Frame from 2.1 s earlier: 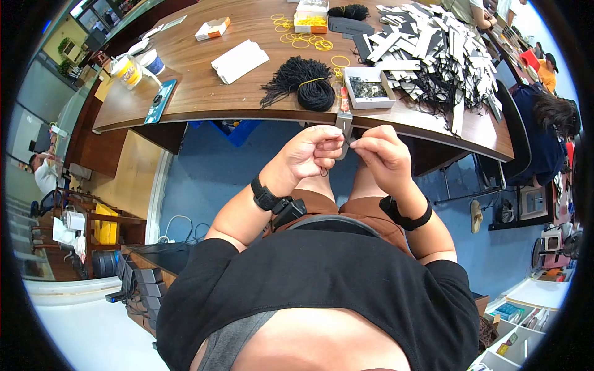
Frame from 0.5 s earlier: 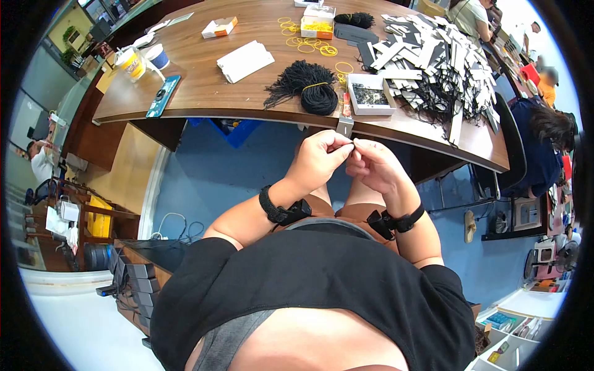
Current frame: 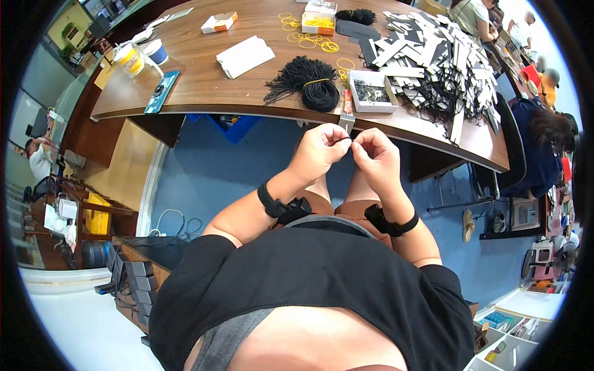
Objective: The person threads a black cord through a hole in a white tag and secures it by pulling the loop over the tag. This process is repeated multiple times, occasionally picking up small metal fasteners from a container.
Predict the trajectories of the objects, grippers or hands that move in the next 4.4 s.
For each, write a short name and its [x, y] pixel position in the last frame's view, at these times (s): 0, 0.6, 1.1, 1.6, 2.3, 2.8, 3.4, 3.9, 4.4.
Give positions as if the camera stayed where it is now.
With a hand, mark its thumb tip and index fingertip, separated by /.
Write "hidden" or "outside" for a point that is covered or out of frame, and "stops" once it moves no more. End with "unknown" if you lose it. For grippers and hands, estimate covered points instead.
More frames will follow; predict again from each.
thin black cord: [344, 139] [354, 137] [362, 140] [356, 142] [342, 154] [350, 139] [348, 137] [345, 136] [343, 136]
left hand: [348, 142]/[348, 139] [350, 136]/[353, 139] [354, 140]/[356, 142] [349, 142]/[350, 143] [339, 151]/[337, 152] [341, 140]/[337, 140] [342, 139]/[343, 137] [341, 142]/[344, 140] [342, 141]/[344, 142]
right hand: [353, 145]/[356, 145] [358, 144]/[361, 137] [370, 143]/[373, 143] [362, 145]/[363, 141] [343, 153]/[346, 149] [361, 138]/[361, 141] [362, 134]/[365, 126] [352, 133]/[351, 123] [348, 134]/[351, 125]

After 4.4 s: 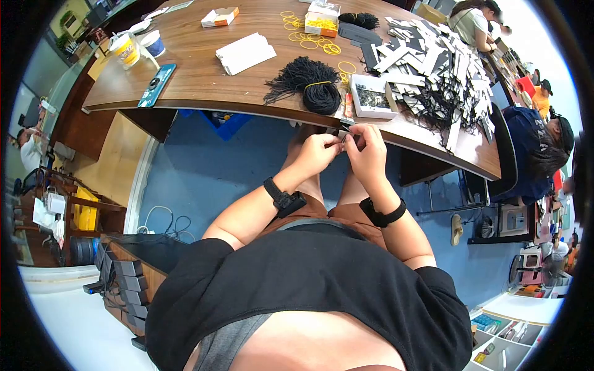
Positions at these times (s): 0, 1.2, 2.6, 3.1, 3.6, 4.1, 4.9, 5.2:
white paper tag with black back: [342, 135] [343, 136] [343, 136] [343, 171] [342, 171] [423, 92] hidden hidden
white paper tag with black back: hidden hidden hidden hidden hidden hidden [341, 154] [339, 140]
thin black cord: [343, 140] [338, 144] [335, 148] [353, 148] [349, 162] hidden hidden hidden
left hand: [341, 145]/[342, 146] [318, 147]/[315, 151] [333, 140]/[339, 152] [348, 163]/[355, 156] [341, 169]/[342, 157] [242, 66]/[232, 56] [331, 150]/[334, 146] [332, 135]/[330, 133]
right hand: [349, 138]/[353, 130] [368, 146]/[357, 132] [335, 150]/[335, 143] [360, 144]/[357, 144] [352, 172]/[356, 169] [414, 95]/[426, 82] [344, 151]/[345, 153] [350, 138]/[359, 146]

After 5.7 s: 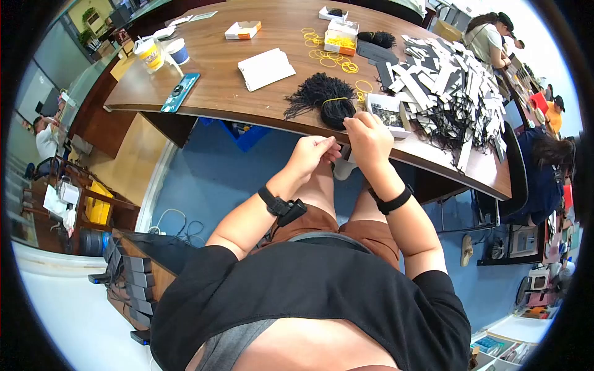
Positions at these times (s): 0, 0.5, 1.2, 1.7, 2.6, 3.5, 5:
thin black cord: [341, 133] [359, 155] [370, 169] [368, 171] [368, 157] [357, 147] [364, 141]
left hand: [332, 138]/[338, 148] [353, 140]/[357, 149] [369, 178]/[364, 186] [363, 181]/[362, 181] [363, 161]/[368, 165] [356, 148]/[358, 148] [357, 144]/[361, 144]
right hand: [350, 126]/[350, 124] [367, 162]/[363, 165] [380, 158]/[374, 159] [374, 160]/[372, 157] [368, 163]/[374, 147] [388, 121]/[387, 119] [378, 146]/[374, 150]

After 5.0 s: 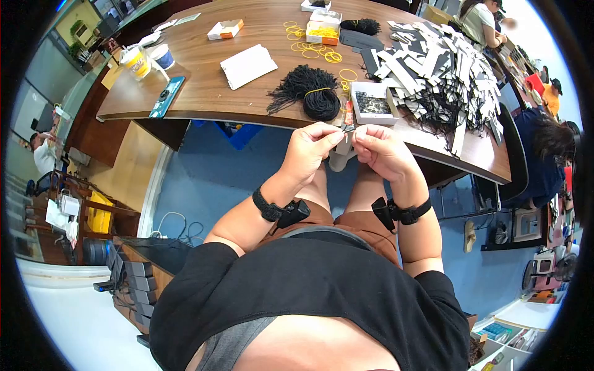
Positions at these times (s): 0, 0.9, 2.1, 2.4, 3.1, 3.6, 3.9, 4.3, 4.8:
thin black cord: [345, 131] [340, 140] [324, 182] [345, 156] [348, 160] [345, 155] [342, 154] [347, 153] [347, 150]
small metal safety pin: [353, 131] [342, 140] [349, 156] [346, 156] [351, 160] hidden hidden hidden hidden
left hand: [338, 135]/[342, 134] [339, 141]/[338, 141] [338, 147]/[344, 153] [344, 163]/[345, 161] [346, 164]/[349, 160] [348, 158]/[348, 156] [346, 156]/[346, 154] [341, 151]/[343, 154] [344, 152]/[349, 151]
right hand: [359, 135]/[356, 139] [343, 142]/[344, 132] [358, 170]/[354, 162] [350, 160]/[351, 155] [356, 157]/[353, 166] [357, 154]/[353, 165] [350, 161]/[352, 159] [352, 156]/[353, 151] [351, 156]/[353, 149]

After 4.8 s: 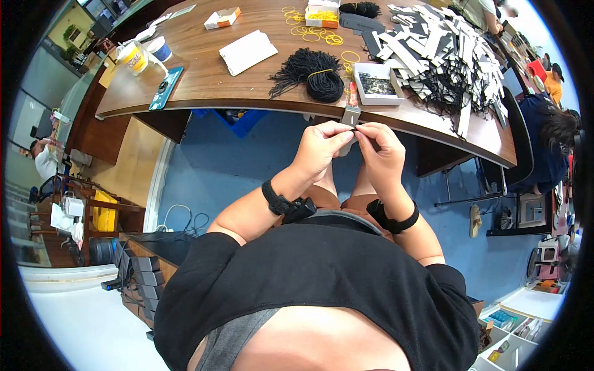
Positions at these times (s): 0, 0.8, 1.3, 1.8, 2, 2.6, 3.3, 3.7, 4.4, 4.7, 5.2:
thin black cord: [354, 130] [369, 139] [366, 139] [362, 137] [351, 142] [350, 141] [353, 129] stops
left hand: [350, 133]/[355, 131] [359, 144]/[362, 140] [359, 144]/[360, 141] [342, 137]/[341, 139] [347, 139]/[347, 142] [346, 136]/[344, 140] [340, 124]/[344, 124] [340, 121]/[342, 125] [350, 130]/[352, 127] stops
right hand: [357, 136]/[360, 129] [379, 144]/[377, 138] [370, 145]/[372, 138] [379, 141]/[378, 136] [357, 144]/[356, 130] [355, 136]/[356, 137] [365, 129]/[364, 132] [365, 124]/[364, 126] [359, 125]/[357, 112] [358, 124]/[356, 113] [356, 125]/[358, 118]

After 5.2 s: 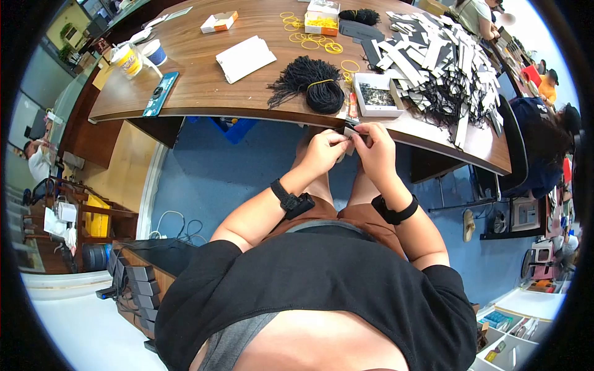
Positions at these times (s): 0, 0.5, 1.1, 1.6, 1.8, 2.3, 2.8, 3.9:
white paper tag with black back: [349, 133] [352, 137] [358, 137] [358, 137] [358, 137] [333, 168] [343, 167] hidden
thin black cord: [351, 137] [339, 157] [346, 144] [341, 152] [355, 148] [366, 142] [357, 149] hidden
left hand: [347, 144]/[350, 143] [342, 156]/[344, 159] [328, 151]/[328, 155] [339, 143]/[345, 146] [331, 141]/[346, 139] [346, 164]/[351, 168] [337, 162]/[344, 152] [342, 159]/[339, 146]
right hand: [356, 138]/[359, 131] [349, 154]/[352, 148] [377, 137]/[372, 135] [347, 154]/[344, 138] [354, 144]/[355, 138] [372, 146]/[369, 140] [378, 139]/[371, 145] [348, 147]/[348, 150]

